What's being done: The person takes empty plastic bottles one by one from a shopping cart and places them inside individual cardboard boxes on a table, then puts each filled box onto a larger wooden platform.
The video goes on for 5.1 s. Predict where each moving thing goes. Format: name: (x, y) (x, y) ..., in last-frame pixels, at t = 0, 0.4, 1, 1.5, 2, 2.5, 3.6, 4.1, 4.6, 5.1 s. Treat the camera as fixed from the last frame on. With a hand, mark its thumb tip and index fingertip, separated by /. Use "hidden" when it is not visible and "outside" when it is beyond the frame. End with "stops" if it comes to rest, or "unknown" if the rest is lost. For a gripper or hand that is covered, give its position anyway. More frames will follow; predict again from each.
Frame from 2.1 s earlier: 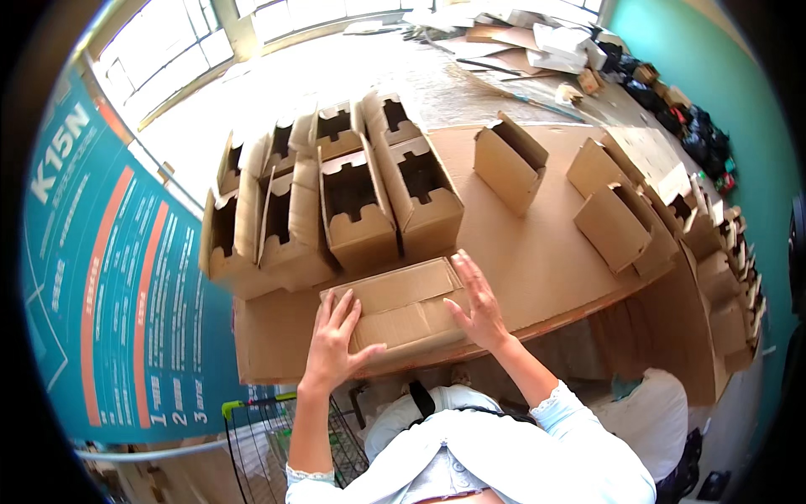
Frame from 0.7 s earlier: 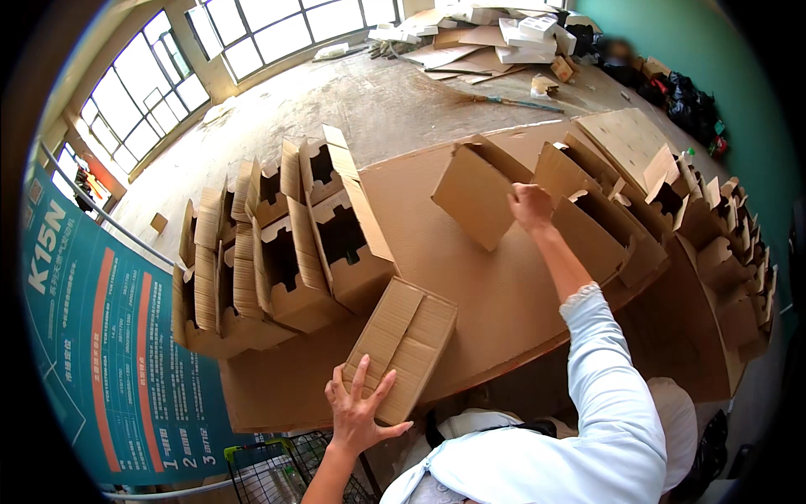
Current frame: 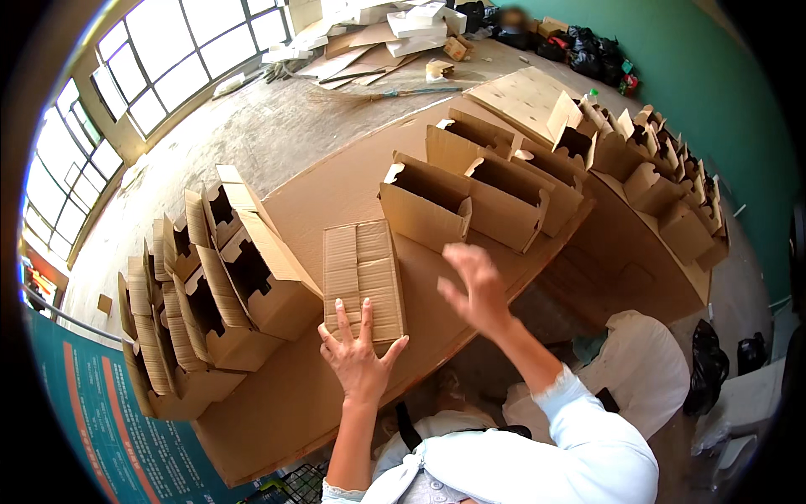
wide brown cardboard box: (361, 280) (358, 274) (302, 203) (286, 204) (286, 183) stops
narrow brown cardboard box: (506, 204) (506, 204) (506, 204) (506, 204) (506, 204) (506, 204) (349, 437) (361, 402) (365, 382) (332, 392)
left hand: (404, 339)/(367, 303) (403, 345)/(372, 309) (360, 275)/(323, 247) (394, 363)/(371, 335) (379, 392)/(360, 368) (426, 374)/(421, 351) (351, 500)/(337, 492) outside outside outside
right hand: (443, 287)/(450, 249) (401, 352)/(408, 302) (344, 252)/(352, 234) (315, 235)/(328, 234) (287, 256)/(299, 255) (521, 200)/(526, 178) (413, 429)/(409, 429) (415, 387)/(409, 382) (424, 381)/(422, 373) (385, 396)/(385, 387)

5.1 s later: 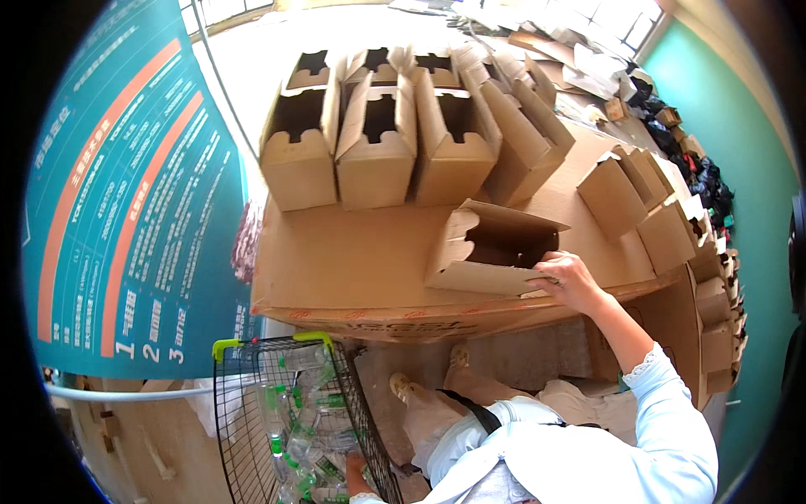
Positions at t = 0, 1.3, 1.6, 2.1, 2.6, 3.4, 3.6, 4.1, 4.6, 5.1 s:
narrow brown cardboard box: (611, 194) (611, 194) (611, 194) (611, 194) (611, 194) (611, 194) (611, 194) (611, 194) (579, 222) (497, 271)
narrow brown cardboard box: (495, 251) (522, 254) (530, 243) (520, 241) (513, 268) (290, 233) (295, 223) (288, 221) stops
clear plastic bottle with green cap: hidden (501, 258) (517, 253) hidden hidden hidden hidden hidden hidden hidden
left hand: (368, 455)/(351, 452) (492, 282)/(487, 238) (505, 265)/(500, 238) (480, 263)/(486, 182) (473, 304)/(499, 242) (243, 267)/(254, 203) (236, 257)/(248, 196) (246, 256)/(227, 206) (275, 385)/(250, 358) (319, 463)/(294, 455)
right hand: (532, 284)/(537, 276) (525, 293)/(534, 287) (541, 284)/(549, 266) (534, 268)/(566, 223) (524, 305)/(552, 235) (321, 277)/(342, 213) (372, 282)/(374, 223) (600, 200)/(617, 178) (593, 253)/(595, 243) (541, 289)/(542, 277)

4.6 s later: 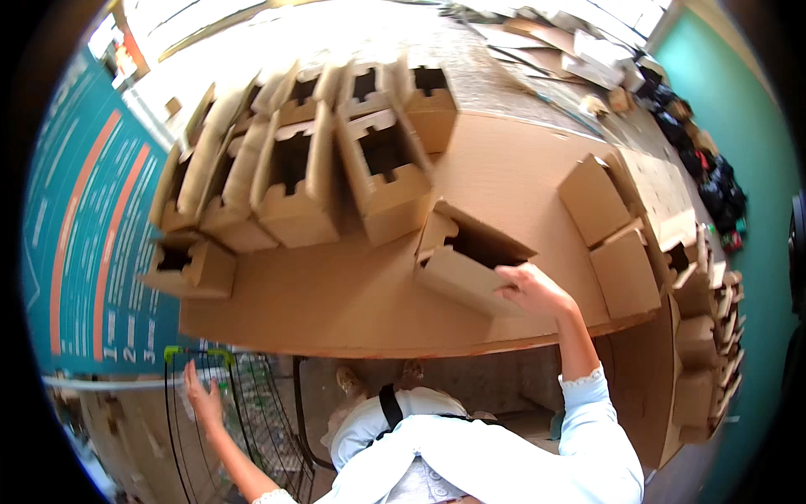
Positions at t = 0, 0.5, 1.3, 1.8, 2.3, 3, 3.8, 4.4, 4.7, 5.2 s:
narrow brown cardboard box: (472, 258) (340, 318) (367, 303) (360, 302) (335, 310) (321, 299) (340, 277) (344, 276) (356, 280) (258, 266)
clear plastic bottle with green cap: hidden hidden (258, 460) (243, 460) (173, 392) (312, 293) (344, 278) hidden hidden hidden
left hand: (210, 381)/(192, 359) (269, 447)/(250, 438) (268, 466)/(258, 459) (257, 461)/(234, 456) (155, 427)/(152, 406) (295, 284)/(280, 271) (298, 294)/(287, 281) (326, 283)/(319, 245) (342, 298)/(330, 260) (260, 295)/(254, 266)
right hand: (496, 293)/(502, 280) (403, 335)/(402, 324) (424, 325)/(427, 311) (414, 324)/(415, 314) (399, 342)/(391, 312) (380, 348)/(382, 325) (394, 313)/(390, 290) (388, 299)/(385, 262) (402, 308)/(410, 251) (320, 286)/(324, 235)

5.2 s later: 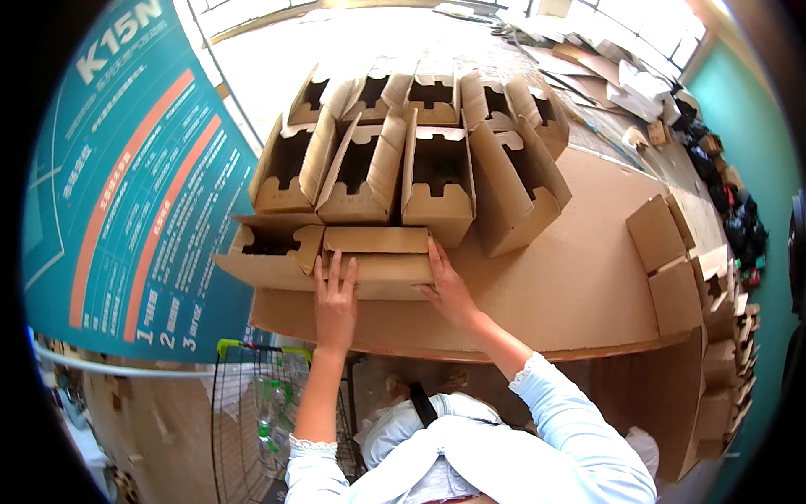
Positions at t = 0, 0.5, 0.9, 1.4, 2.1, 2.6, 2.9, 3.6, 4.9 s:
narrow brown cardboard box: (375, 261) (398, 227) (389, 229) (379, 258) stops
narrow brown cardboard box: (676, 295) (676, 295) (674, 267) (620, 280) (469, 316) (477, 312) (468, 314) (483, 304) (453, 322)
clear plastic bottle with green cap: hidden hidden hidden hidden hidden (318, 467) (318, 467) (316, 458) (515, 324)
left hand: (353, 291)/(356, 260) (338, 259)/(342, 222) (329, 244)/(314, 217) (305, 302)/(300, 277) (325, 477)/(306, 471) (335, 467)/(330, 474) (335, 460)/(326, 467) (328, 459)/(327, 465) (425, 335)/(423, 316)
right hand: (420, 288)/(434, 237) (464, 265)/(485, 230) (664, 271)/(686, 256) (620, 301)/(623, 297) (513, 342)/(498, 332) (524, 334)/(515, 325) (515, 334)/(508, 324) (547, 335)/(543, 324) (487, 350)/(493, 345)

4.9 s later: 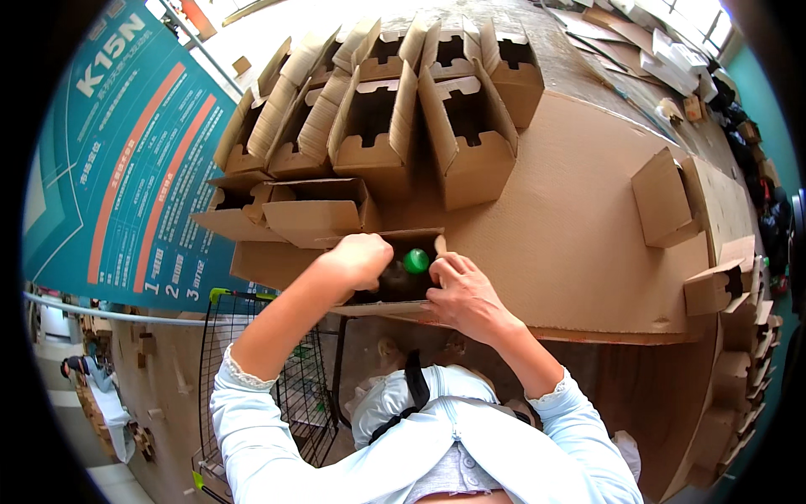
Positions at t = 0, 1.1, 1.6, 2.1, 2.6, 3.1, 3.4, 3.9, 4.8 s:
narrow brown cardboard box: (388, 271) (393, 271) (386, 274) (388, 271) (434, 267) (581, 186) (557, 106) (554, 82) (554, 82)
narrow brown cardboard box: (667, 199) (667, 199) (667, 199) (667, 199) (667, 199) (667, 199) (667, 199) (667, 199) (452, 268)
left hand: (374, 284)/(376, 265) (406, 274)/(404, 256) (369, 273)/(333, 235) (377, 302)/(357, 244) (407, 297)/(400, 245) (482, 291)/(496, 257) (451, 307)/(454, 276) (446, 299)/(451, 269) (340, 351)/(336, 339)
right hand: (430, 307)/(438, 302) (446, 297)/(445, 270) (442, 269)/(457, 225) (440, 308)/(419, 253) (478, 306)/(462, 254) (569, 222)/(599, 192) (531, 127)/(558, 108) (626, 137)/(651, 125) (503, 294)/(491, 292)

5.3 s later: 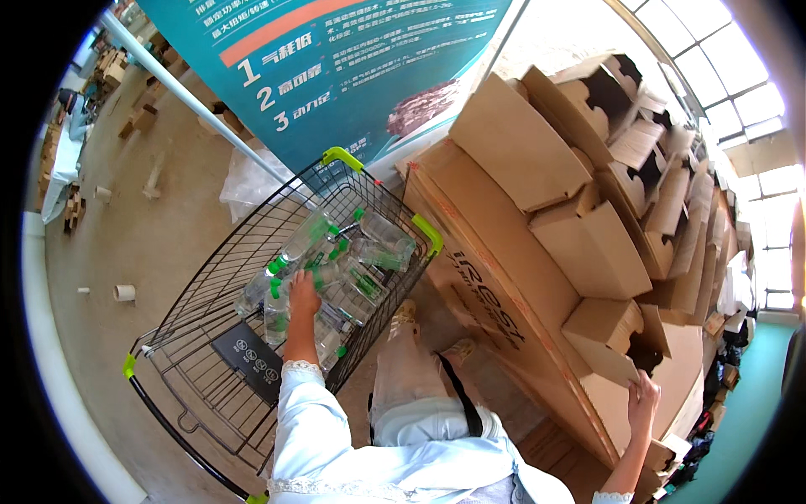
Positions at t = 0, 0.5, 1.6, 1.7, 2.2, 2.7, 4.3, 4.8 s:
narrow brown cardboard box: (616, 339) (613, 347) (632, 307) (633, 306) (630, 303) (617, 297) (711, 260) (711, 260)
clear plastic bottle with green cap: (311, 273) (316, 273) (599, 294) (600, 298) hidden hidden hidden hidden
left hand: (312, 292)/(309, 274) (324, 299)/(307, 280) (582, 300)/(593, 275) (589, 301)/(604, 279) (577, 275)/(595, 237) (574, 286)/(597, 262) (548, 316)/(570, 303) (559, 304)/(579, 293)
right hand: (633, 386)/(637, 375) (632, 400)/(637, 387) (606, 342)/(610, 341) (605, 344)/(613, 337) (606, 328)/(633, 315) (585, 336)/(624, 292) (695, 279)/(711, 282) (664, 413)/(660, 420)

